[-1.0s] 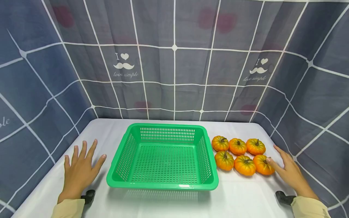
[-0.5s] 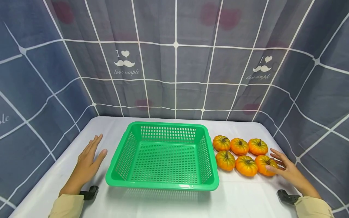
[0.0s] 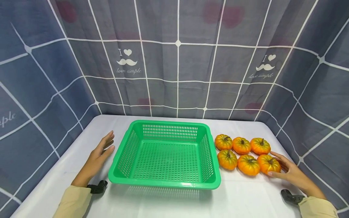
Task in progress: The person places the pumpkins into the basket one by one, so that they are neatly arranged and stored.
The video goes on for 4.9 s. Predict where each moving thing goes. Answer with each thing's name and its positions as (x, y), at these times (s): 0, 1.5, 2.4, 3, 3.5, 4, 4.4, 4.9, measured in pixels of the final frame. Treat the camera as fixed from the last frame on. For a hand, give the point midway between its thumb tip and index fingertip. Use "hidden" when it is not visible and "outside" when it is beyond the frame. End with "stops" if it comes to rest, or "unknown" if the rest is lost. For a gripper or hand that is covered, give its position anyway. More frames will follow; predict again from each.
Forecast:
small orange pumpkin: (269, 165) (270, 160) (264, 153) (256, 150) (248, 147) (240, 145) (234, 144) (227, 143)
left hand: (110, 140) (124, 145) stops
right hand: (269, 163) (271, 161) (267, 154) (259, 151) (251, 147) (241, 145) (235, 144) (229, 144)

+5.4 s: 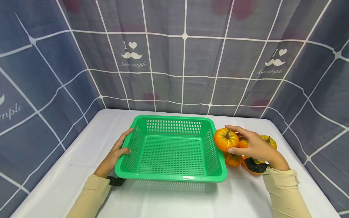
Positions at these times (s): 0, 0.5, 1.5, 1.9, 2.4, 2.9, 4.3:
small orange pumpkin: (226, 140) (219, 137) (199, 134) (191, 132) (183, 132) (177, 133) (157, 133)
right hand: (226, 139) (219, 135) (199, 133) (192, 133) (184, 133) (177, 133) (157, 132)

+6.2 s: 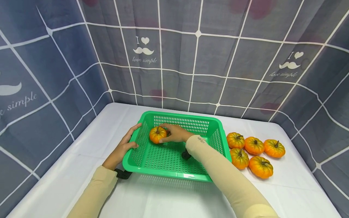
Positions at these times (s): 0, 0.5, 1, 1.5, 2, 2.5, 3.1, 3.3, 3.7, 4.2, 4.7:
right hand: (157, 135) (157, 134) (160, 133) (163, 130) (166, 127) (171, 127) (184, 123) (189, 123) (199, 123) (209, 126) (220, 129)

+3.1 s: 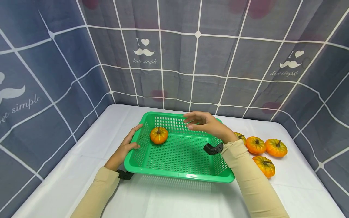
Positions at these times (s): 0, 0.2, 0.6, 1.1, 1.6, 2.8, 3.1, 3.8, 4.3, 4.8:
right hand: (185, 123) (189, 123) (199, 124) (209, 126) (220, 129) (244, 143) (249, 145) (261, 151) (264, 158) (265, 162)

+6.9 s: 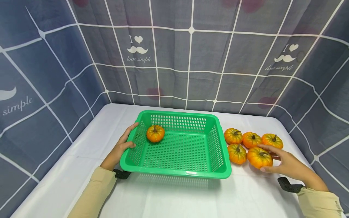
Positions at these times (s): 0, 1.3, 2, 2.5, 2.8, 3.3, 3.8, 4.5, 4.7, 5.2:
small orange pumpkin: (260, 157) (248, 143) (237, 137) (225, 133) (217, 132) (208, 130) (199, 128) (188, 124) (184, 124) (178, 126)
right hand: (261, 160) (248, 144) (238, 137) (226, 133) (218, 132) (209, 129) (200, 127) (187, 124) (184, 124) (177, 125)

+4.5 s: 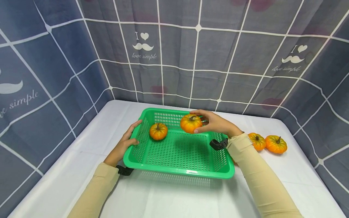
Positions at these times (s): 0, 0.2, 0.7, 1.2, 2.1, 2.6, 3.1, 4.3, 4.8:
small orange pumpkin: (191, 124) (188, 123) (181, 124) (179, 127) (178, 134) stops
right hand: (191, 123) (188, 123) (181, 124) (178, 127) (177, 134) (176, 133) (175, 133) (183, 125) (189, 125)

